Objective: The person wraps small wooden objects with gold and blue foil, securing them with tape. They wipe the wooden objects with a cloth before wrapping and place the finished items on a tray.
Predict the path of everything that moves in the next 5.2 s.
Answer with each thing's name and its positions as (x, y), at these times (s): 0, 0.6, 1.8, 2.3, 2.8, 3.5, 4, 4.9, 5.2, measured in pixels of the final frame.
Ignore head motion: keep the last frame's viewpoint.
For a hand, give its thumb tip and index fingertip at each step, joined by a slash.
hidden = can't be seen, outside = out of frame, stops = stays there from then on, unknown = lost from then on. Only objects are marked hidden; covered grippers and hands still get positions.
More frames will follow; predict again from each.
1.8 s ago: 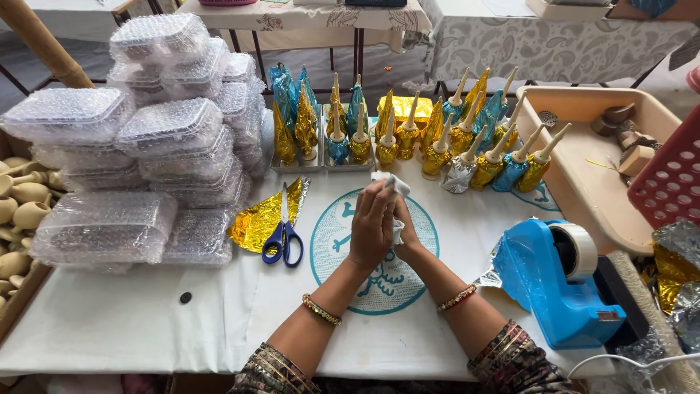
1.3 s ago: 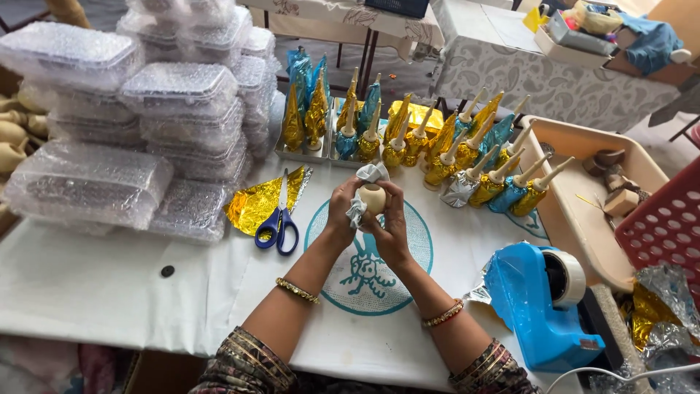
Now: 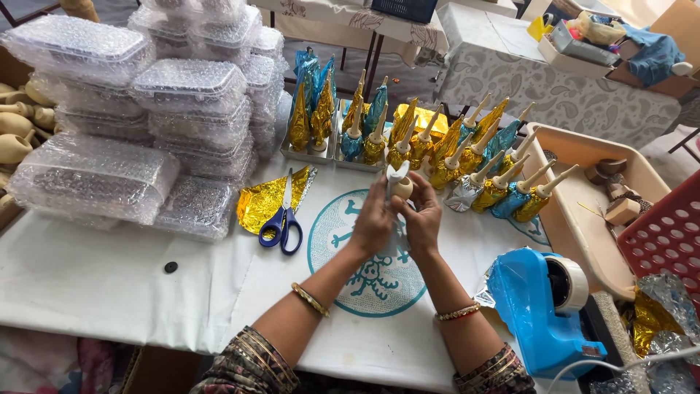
small wooden goblet: (402, 188) (393, 191) (392, 195) (382, 197) (390, 189) (381, 200) (391, 195) (395, 204) (398, 203)
pale grey wiping cloth: (394, 186) (387, 188) (384, 192) (374, 186) (380, 182) (373, 188) (387, 207) (379, 207) (388, 208)
left hand: (392, 191)/(396, 174) (395, 200)/(379, 166) (389, 200)/(389, 186) (359, 184)/(375, 182) (376, 186)/(382, 167) (364, 180)/(382, 176) (379, 199)/(378, 181) (370, 188)/(389, 186) (397, 202)/(398, 191)
right hand: (392, 196)/(405, 175) (403, 192)/(401, 177) (392, 201)/(399, 181) (384, 200)/(384, 186) (396, 198)/(398, 182) (385, 214)/(381, 195) (389, 208)/(396, 189) (385, 214)/(399, 193) (383, 220)/(385, 208)

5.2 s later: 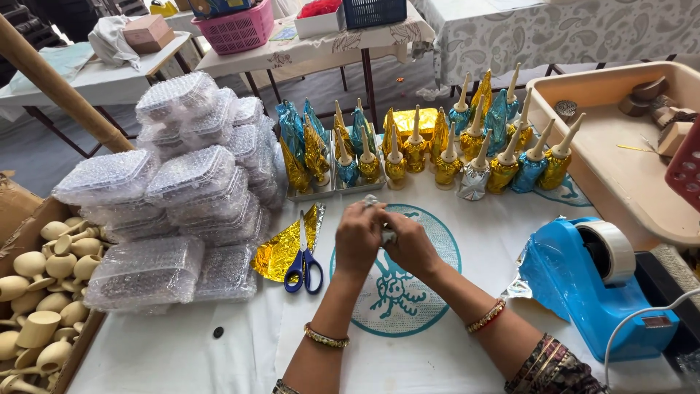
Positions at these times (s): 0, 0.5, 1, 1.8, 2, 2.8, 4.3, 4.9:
small wooden goblet: (388, 211) (392, 209) (380, 228) (386, 218) (386, 217) (385, 216) (384, 218) hidden
pale grey wiping cloth: (378, 219) (381, 216) (363, 222) (357, 211) (357, 214) (356, 212) (372, 250) (376, 230)
left hand: (384, 212)/(384, 200) (390, 214)/(382, 185) (364, 204)/(372, 196) (363, 203)/(364, 202) (364, 203)/(367, 203) (365, 207)/(370, 205) (371, 213)/(385, 218) (367, 211)/(368, 204)
right hand: (382, 231)/(381, 218) (386, 222)/(391, 191) (370, 246)/(374, 213) (372, 239)/(382, 198) (375, 234)/(381, 201) (378, 225)/(384, 201) (368, 238)/(376, 204) (373, 233)/(379, 222)

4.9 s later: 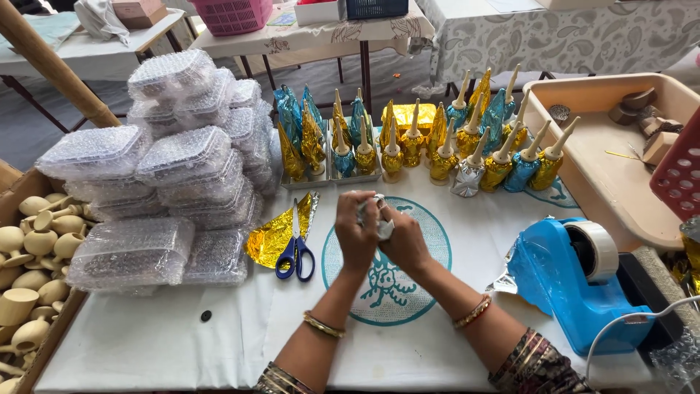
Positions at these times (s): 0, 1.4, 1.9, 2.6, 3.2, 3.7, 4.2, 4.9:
small wooden goblet: hidden (388, 207) (392, 207) (398, 207) (384, 213) (402, 206) (404, 204) (399, 210)
pale grey wiping cloth: (377, 219) (365, 200) (375, 202) (373, 215) (363, 208) (347, 216) (353, 214) (324, 214)
left hand: (370, 199)/(371, 193) (370, 205)/(372, 189) (385, 206)/(387, 191) (379, 203)/(388, 194) (368, 198)/(365, 200) (363, 225)/(351, 203) (349, 214)/(353, 201) (357, 230)/(345, 206)
right hand: (372, 224)/(379, 213) (379, 222)/(391, 195) (378, 227)/(381, 208) (385, 221)/(404, 189) (375, 230)/(382, 200) (390, 224)/(402, 192) (393, 218)/(405, 187) (386, 225)/(393, 186)

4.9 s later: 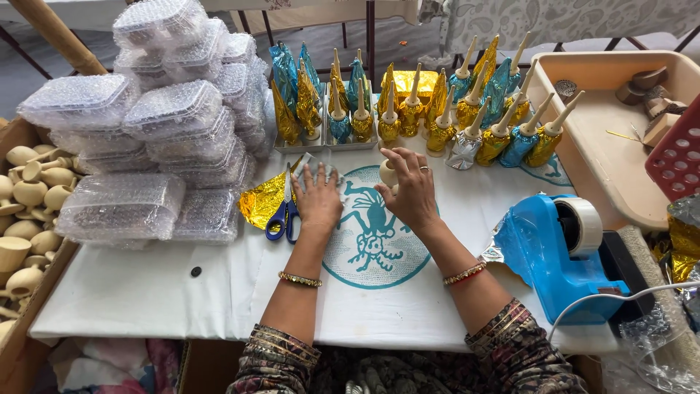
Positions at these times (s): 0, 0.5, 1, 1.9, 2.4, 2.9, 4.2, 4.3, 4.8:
pale grey wiping cloth: (315, 175) (301, 175) stops
pointed wooden lid: hidden hidden hidden hidden hidden hidden (136, 153) (266, 166) (432, 143)
left hand: (347, 194)/(337, 169) (321, 193)/(320, 162) (275, 243)/(277, 228) outside/(2, 279) (17, 287)/(27, 283) (24, 297)/(30, 286) (147, 163)/(119, 142) (271, 165)/(265, 144) (353, 149)/(354, 144)
right hand: (375, 189)/(385, 149) (368, 190)/(369, 164) (349, 215)/(341, 200) (347, 226)/(341, 224) (349, 226)/(344, 224) (350, 232)/(345, 231) (338, 213)/(333, 203) (347, 200)/(348, 177) (432, 140)/(433, 144)

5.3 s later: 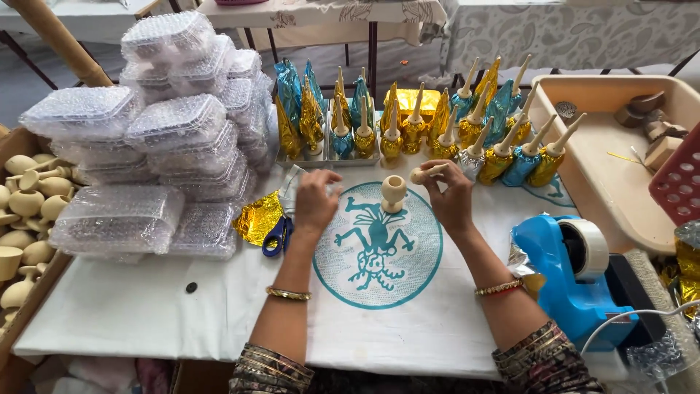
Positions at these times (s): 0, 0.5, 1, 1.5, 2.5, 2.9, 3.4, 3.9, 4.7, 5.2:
small wooden goblet: (394, 192) (394, 192) (392, 191) (393, 193) (403, 194) (418, 185) (397, 191) (380, 206) (374, 216) (370, 215)
gold foil sheet with silver back: (258, 218) (258, 218) (258, 218) (237, 233) (369, 221) (353, 192) (377, 204) (387, 233) (380, 222) (377, 221)
pointed wooden lid: (427, 173) (425, 186) (427, 188) stops
left hand: (342, 187)/(340, 179) (402, 221)/(391, 169) (272, 183)/(277, 168) (270, 197)/(269, 200) (366, 231)/(365, 197) (380, 211)/(379, 212) (378, 240)/(388, 226) (359, 248)/(373, 251) (351, 217)/(354, 213) (351, 224)/(353, 215)
right hand: (420, 175)/(423, 166) (418, 193)/(423, 182) (392, 204)/(391, 176) (386, 217)/(384, 178) (393, 211)/(401, 181) (410, 194)/(431, 167) (395, 200)/(409, 175) (382, 217)/(387, 193) (372, 232)/(374, 209) (381, 217)/(377, 205)

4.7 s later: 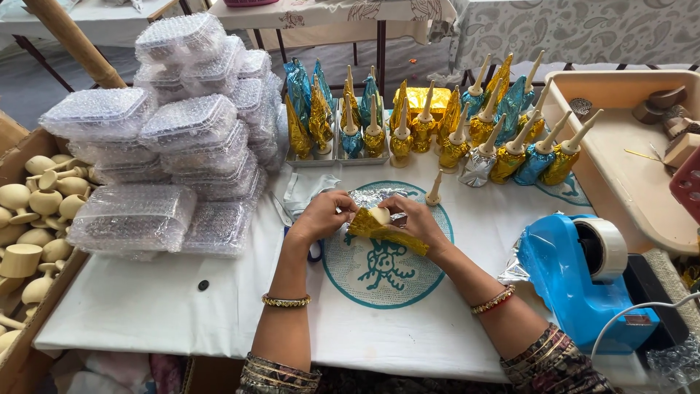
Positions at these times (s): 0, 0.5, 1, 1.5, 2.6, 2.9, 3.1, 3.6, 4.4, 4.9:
small wooden goblet: (378, 216) (374, 215) (369, 215) (373, 214) (372, 222) (375, 227) stops
gold foil sheet with silver back: (383, 221) (380, 220) (370, 214) (372, 211) (371, 221) (374, 224) stops
left hand: (355, 217)/(358, 213) (355, 224)/(357, 214) (346, 216)/(356, 211) (377, 224)/(362, 211) (361, 198)/(367, 185) (371, 220)/(368, 218) (364, 212)/(358, 210) (370, 214)/(358, 187) (375, 222)/(373, 217) (371, 221)/(375, 216)
right hand: (376, 231)/(378, 209) (384, 217)/(381, 205) (376, 223)/(372, 195) (381, 215)/(382, 209) (371, 231)/(379, 214) (369, 237)/(382, 209) (370, 242)/(378, 220) (376, 247)/(377, 224) (374, 244)/(378, 220) (377, 245)/(378, 194)

